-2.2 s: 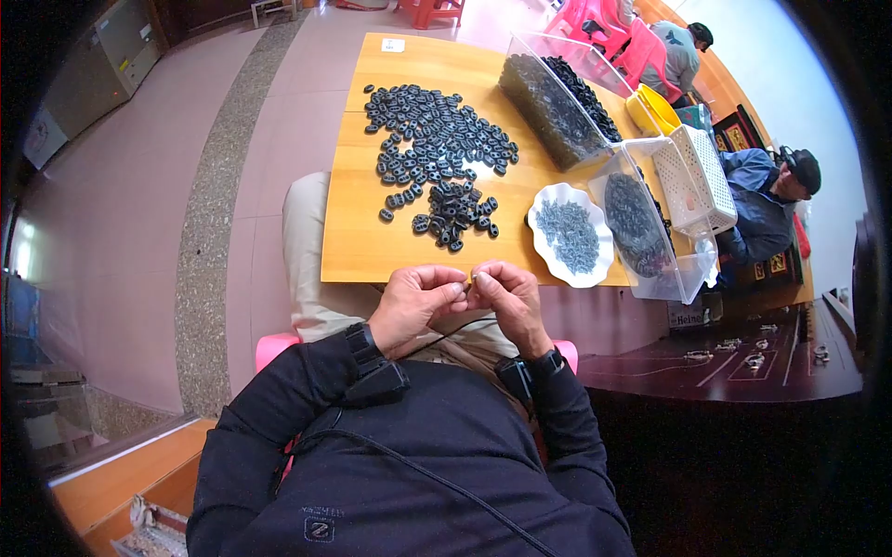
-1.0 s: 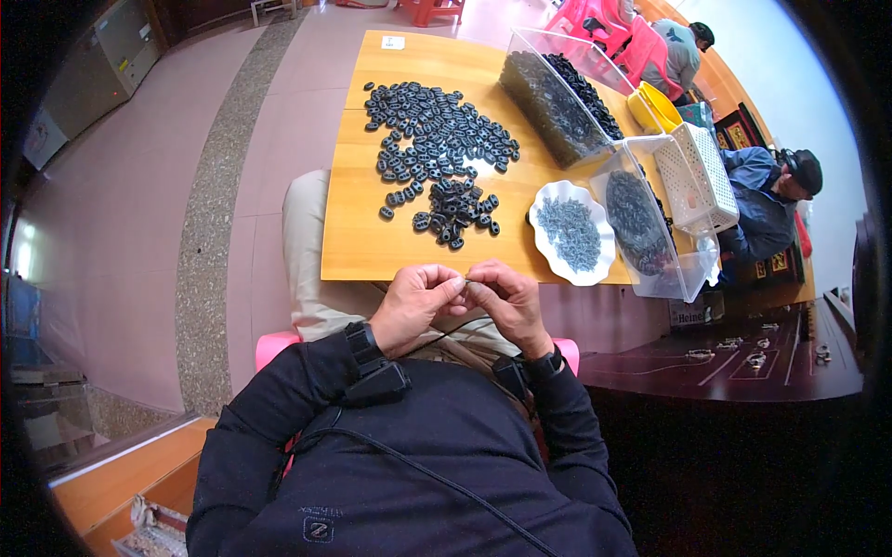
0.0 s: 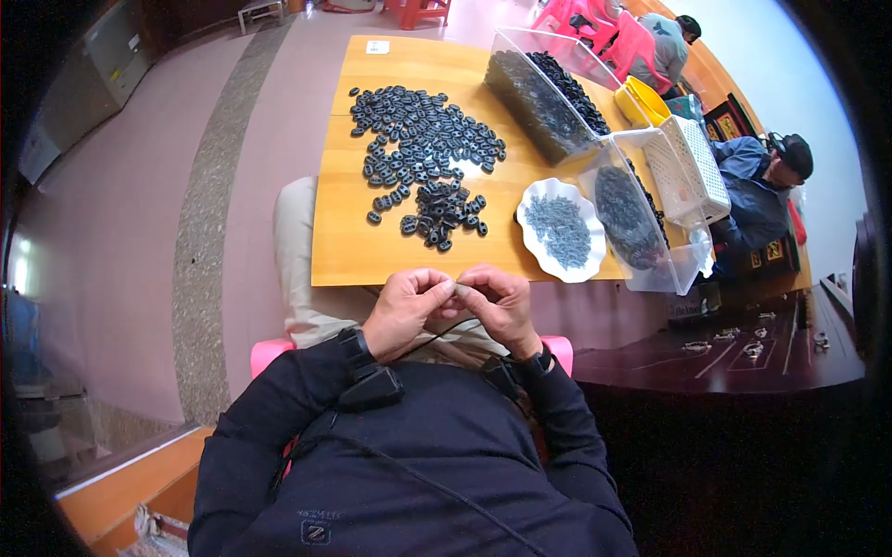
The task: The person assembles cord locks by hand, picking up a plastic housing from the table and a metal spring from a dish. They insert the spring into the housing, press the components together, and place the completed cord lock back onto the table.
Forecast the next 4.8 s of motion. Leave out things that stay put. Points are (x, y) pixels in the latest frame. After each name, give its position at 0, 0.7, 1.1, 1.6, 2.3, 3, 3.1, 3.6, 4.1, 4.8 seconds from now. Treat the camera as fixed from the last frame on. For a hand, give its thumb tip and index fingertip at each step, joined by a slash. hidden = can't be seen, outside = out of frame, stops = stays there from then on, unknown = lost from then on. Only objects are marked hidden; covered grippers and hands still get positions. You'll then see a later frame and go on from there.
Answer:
small metal spring: hidden hidden hidden hidden (558, 232) (463, 286) (461, 286) (465, 286) hidden hidden
right hand: (462, 291)/(459, 286) (553, 245)/(553, 237) (548, 238)/(548, 238) (554, 235)/(557, 237) (555, 235)/(555, 241) (469, 289)/(471, 290) stops

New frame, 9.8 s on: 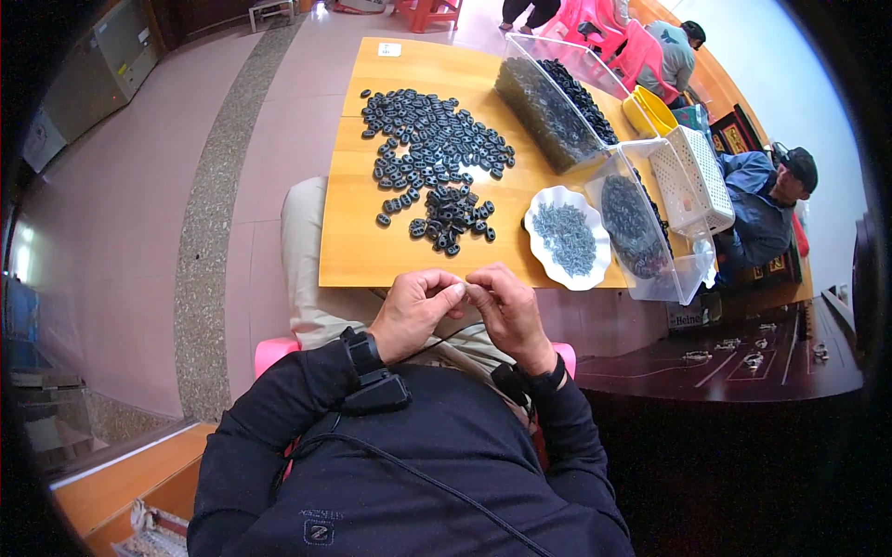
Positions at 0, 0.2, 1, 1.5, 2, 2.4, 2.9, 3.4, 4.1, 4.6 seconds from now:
left hand: (462, 288)/(468, 291) (463, 289)/(468, 292) (465, 290)/(471, 295) (464, 294)/(467, 300) (463, 289)/(469, 295) (460, 288)/(472, 291) (451, 288)/(461, 279) (449, 284)/(453, 276) stops
right hand: (474, 287)/(475, 283) (474, 291)/(476, 286) (479, 294)/(479, 289) (571, 256)/(574, 253) (476, 298)/(473, 286) (478, 293)/(474, 291) (477, 288)/(472, 289) (473, 290)/(469, 288) stops

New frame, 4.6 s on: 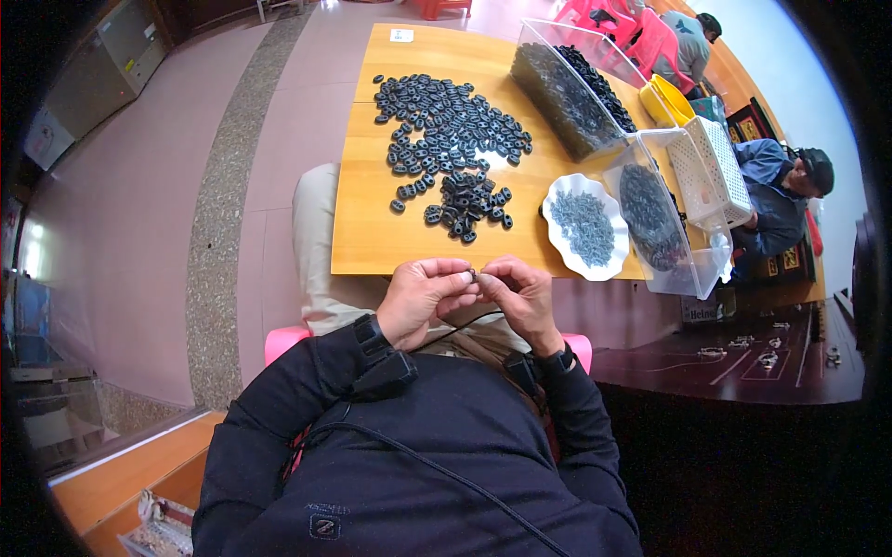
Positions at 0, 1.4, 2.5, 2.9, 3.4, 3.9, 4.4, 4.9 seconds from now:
black oval cord lock housing: (507, 221) (507, 221) (507, 221) (507, 221) (504, 223) (500, 249) (500, 268) (497, 271)
right hand: (483, 279)/(482, 278) (488, 275)/(485, 274) (485, 277)/(480, 276) (487, 269)/(481, 268) (508, 236)/(512, 227) (503, 261)/(508, 245) (508, 279)/(509, 266) (502, 273)/(496, 258)

